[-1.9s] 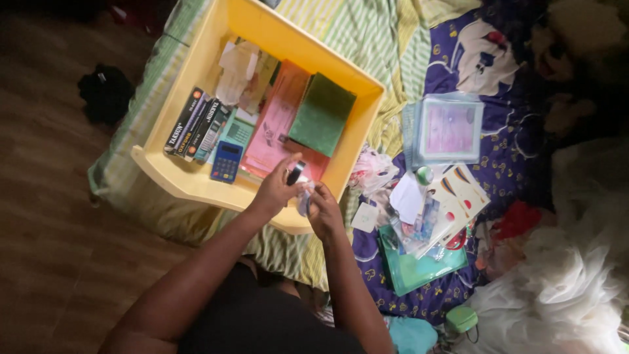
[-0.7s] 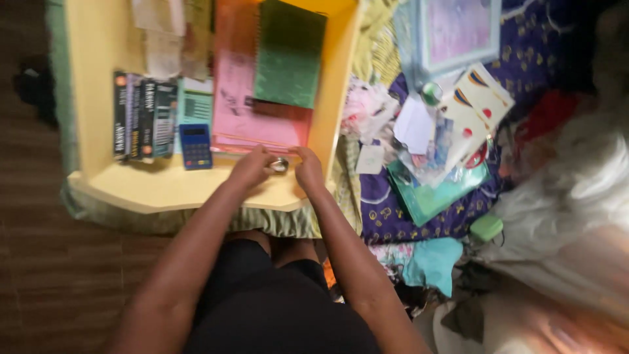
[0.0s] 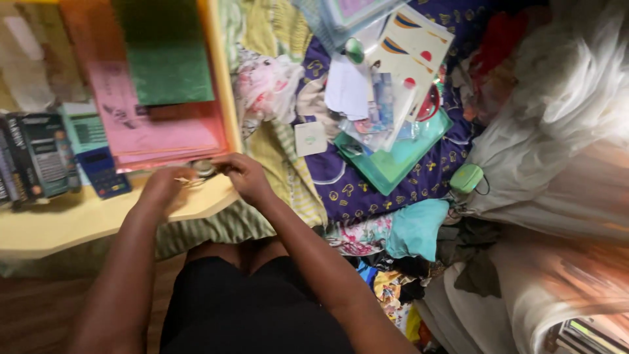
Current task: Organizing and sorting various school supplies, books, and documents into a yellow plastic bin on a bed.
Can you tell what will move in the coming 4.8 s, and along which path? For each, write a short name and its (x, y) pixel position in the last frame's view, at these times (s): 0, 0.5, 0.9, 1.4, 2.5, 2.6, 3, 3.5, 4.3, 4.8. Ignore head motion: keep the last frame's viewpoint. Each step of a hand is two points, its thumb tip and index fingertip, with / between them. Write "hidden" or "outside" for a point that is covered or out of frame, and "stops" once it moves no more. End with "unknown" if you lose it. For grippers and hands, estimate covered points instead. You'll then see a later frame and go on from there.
small white tape roll: (184, 178) (162, 175) stops
white paper envelope: (347, 88) (347, 88) (347, 88) (302, 111) (291, 101) stops
black Oxford math set box: hidden hidden hidden (339, 83) (330, 118) (328, 123) (287, 129) (261, 138) (290, 147) (299, 158)
left hand: (188, 179)/(194, 178) (274, 152)/(286, 144) (310, 152)/(317, 146) (294, 115)/(283, 109) (322, 135)/(309, 106) (318, 134)/(310, 107) (261, 146)/(247, 119) (230, 154)/(223, 130) (259, 158)/(257, 147) (280, 151)/(281, 136)
right hand: (233, 171)/(218, 162) (327, 136)/(326, 131) (334, 110)/(357, 91) (332, 105)/(325, 105) (333, 120)/(330, 110) (342, 112)/(336, 101) (309, 112)/(306, 94) (289, 124)/(285, 109) (321, 149)/(316, 119) (320, 149)/(318, 125)

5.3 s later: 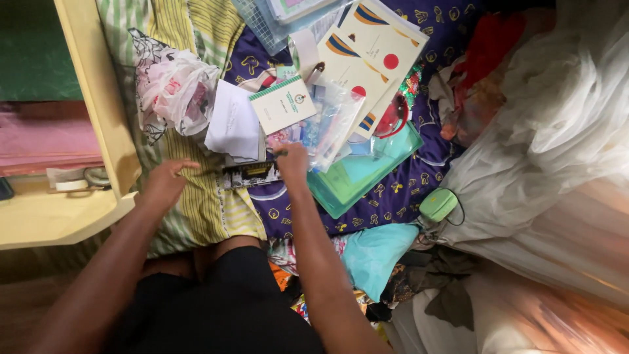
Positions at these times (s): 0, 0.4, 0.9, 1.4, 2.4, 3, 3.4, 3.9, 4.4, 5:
white paper envelope: (234, 120) (234, 120) (230, 125) (223, 107) stops
white booklet with green spine: (283, 105) (283, 105) (316, 126) (246, 160) (208, 151) (201, 156) (204, 157) (233, 136) stops
clear plastic sleeves: (331, 126) (331, 126) (331, 126) (331, 126) (309, 135) (306, 118) (348, 131) (372, 146) (338, 194) (272, 207)
pink and blue picture card: (295, 133) (295, 133) (295, 133) (295, 133) (327, 146) (266, 115) (313, 129) (281, 113) stops
left hand: (184, 183)/(193, 162) (215, 165)/(217, 144) (211, 156)/(215, 145) (238, 165)/(230, 156) (210, 152)/(212, 142) (205, 158)/(206, 147) (205, 166)/(202, 147) (243, 186)/(245, 164) (243, 207)/(295, 214) (137, 212)/(143, 191)
right hand: (283, 154)/(278, 148) (282, 116)/(311, 94) (333, 136)/(339, 140) (283, 142)/(287, 135) (329, 159)/(341, 158) (306, 136)/(322, 136) (362, 152)/(362, 144) (394, 182)/(397, 167) (375, 238)/(369, 210) (385, 253)/(375, 232)

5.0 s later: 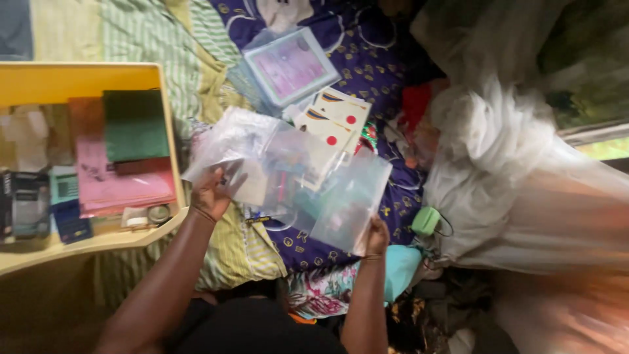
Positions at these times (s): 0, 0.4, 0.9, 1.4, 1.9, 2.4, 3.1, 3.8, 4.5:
clear plastic sleeves: (290, 177) (265, 176) (188, 169) (132, 184) (126, 171) (173, 153) (182, 182) (208, 194) (187, 198)
left hand: (218, 171)/(220, 163) (217, 189)/(211, 160) (145, 182)/(156, 169) (51, 201)/(70, 182) (90, 191)/(115, 177) (125, 163)/(143, 146) (119, 236)/(172, 213) (153, 231)/(149, 213) (157, 223)/(151, 208)
right hand: (373, 218)/(362, 207) (337, 189)/(317, 175) (245, 220)/(255, 171) (239, 183)/(237, 180) (199, 212)/(213, 184) (256, 190)/(278, 173) (186, 199)/(169, 154) (256, 190)/(261, 164) (187, 226)/(181, 192)

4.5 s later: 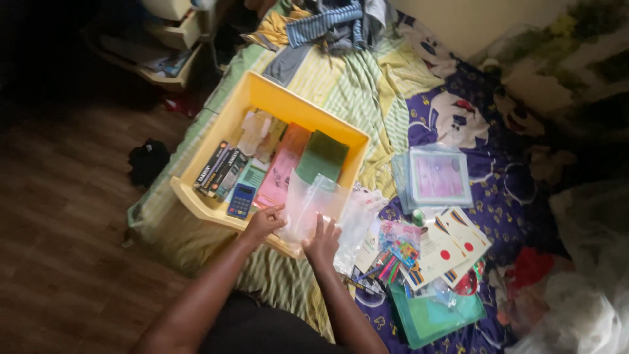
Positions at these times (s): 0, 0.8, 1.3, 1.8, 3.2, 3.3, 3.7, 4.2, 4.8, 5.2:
clear plastic sleeves: (322, 218) (296, 210) (301, 211) (294, 218) (308, 207) (311, 206) (288, 193) (246, 202) (265, 137) (255, 147)
left hand: (285, 222)/(286, 208) (264, 221)/(272, 205) (259, 222)/(271, 205) (265, 211)/(265, 212) (291, 193)/(293, 190) (295, 197)/(294, 190) (270, 188)/(253, 163) (233, 182)/(224, 174) (252, 139)/(239, 113) (240, 140)/(235, 116)
right hand: (305, 239)/(320, 212) (290, 247)/(308, 214) (292, 231)/(298, 218) (269, 239)/(269, 229) (320, 196)/(312, 192) (309, 197)/(303, 191) (311, 194)/(308, 185) (278, 219)/(276, 207) (265, 153)/(267, 152) (257, 164)/(260, 161)

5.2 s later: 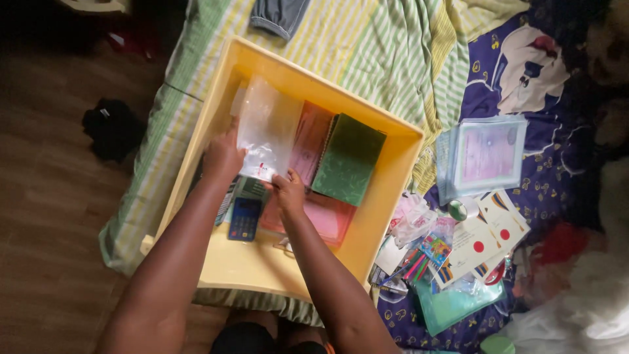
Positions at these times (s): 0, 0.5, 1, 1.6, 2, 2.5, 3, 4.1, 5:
clear pack of colored markers: (424, 259) (424, 259) (424, 259) (424, 259) (424, 259) (424, 259) (391, 265) (401, 265) (394, 325)
left hand: (247, 151)/(234, 113) (244, 168)/(228, 125) (233, 183)/(236, 152) (252, 179)/(253, 168) (356, 262)/(373, 259) (380, 285)/(383, 276) (369, 259)/(363, 249) (393, 256)/(391, 256) (377, 309)/(375, 303)
right hand: (273, 175)/(277, 166) (270, 172)/(275, 161) (265, 176)/(269, 164) (279, 180)/(298, 156) (381, 251)/(385, 246) (418, 280)/(428, 279) (400, 281)/(400, 275) (430, 277)/(421, 264) (426, 345)/(436, 333)

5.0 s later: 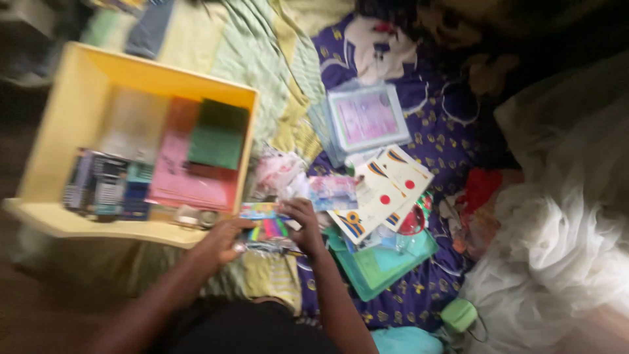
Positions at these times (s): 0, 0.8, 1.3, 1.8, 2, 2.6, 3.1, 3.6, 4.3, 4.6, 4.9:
clear pack of colored markers: (264, 226) (219, 219) (210, 234) (218, 221) (210, 227) (216, 221) (223, 220) (223, 213) (223, 217) (228, 220) (231, 226)
blue marker pen: hidden hidden hidden (254, 184) (208, 197) (222, 171) (260, 165) (245, 184) (288, 198) (280, 200) (264, 201)
left hand: (252, 222)/(255, 221) (199, 241)/(195, 229) (209, 261)/(213, 230) (216, 247)/(214, 225) (213, 247)/(212, 227) (214, 242)/(218, 222) (219, 245)/(225, 220) (220, 238)/(225, 216) (219, 241)/(223, 220) (220, 244)/(225, 224) (220, 248)/(225, 233)
right hand: (284, 227)/(283, 209) (236, 243)/(238, 238) (223, 257)/(235, 232) (241, 194)/(244, 177) (200, 204)/(204, 185) (212, 182)/(222, 167) (238, 167)/(245, 167) (230, 188)/(239, 186) (304, 188)/(296, 176) (295, 192)/(323, 169) (268, 193)/(299, 165)

